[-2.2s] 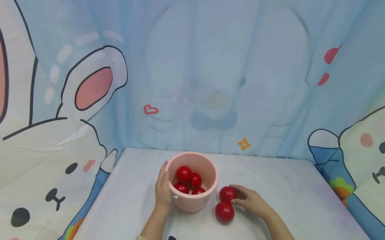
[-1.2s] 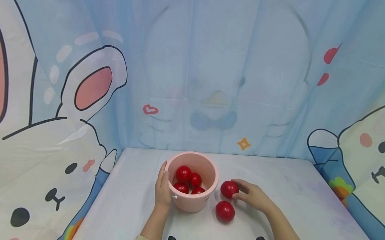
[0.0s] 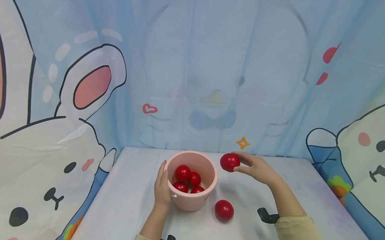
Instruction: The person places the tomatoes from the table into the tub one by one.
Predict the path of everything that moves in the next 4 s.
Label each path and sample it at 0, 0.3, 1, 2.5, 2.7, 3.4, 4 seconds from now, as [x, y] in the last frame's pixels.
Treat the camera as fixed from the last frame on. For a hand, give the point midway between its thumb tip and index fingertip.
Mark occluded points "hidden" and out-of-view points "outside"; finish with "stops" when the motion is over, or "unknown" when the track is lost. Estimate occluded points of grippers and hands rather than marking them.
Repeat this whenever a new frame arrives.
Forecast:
red tomato: [230, 162] [222, 157] [200, 154] [178, 166] [179, 168] [187, 190] [187, 190]
right hand: [241, 159] [235, 154] [212, 151] [190, 162] [189, 164] [188, 168] [192, 162]

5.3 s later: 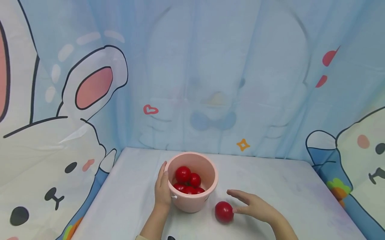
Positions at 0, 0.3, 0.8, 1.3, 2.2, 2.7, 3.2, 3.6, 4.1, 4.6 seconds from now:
red tomato: [224, 212] [224, 212] [224, 212] [224, 211] [228, 205] [232, 190] [234, 174] [228, 163] [216, 159] [201, 156]
right hand: [238, 197] [236, 201] [234, 207] [233, 207] [237, 201] [241, 186] [243, 171] [239, 161] [227, 157] [211, 153]

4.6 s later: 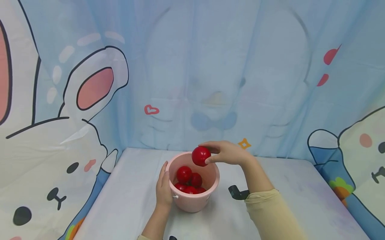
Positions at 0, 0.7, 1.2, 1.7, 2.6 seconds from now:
red tomato: [202, 156] [183, 161] [180, 170] [179, 179] [179, 180]
right hand: [212, 153] [193, 159] [189, 167] [188, 169] [234, 170]

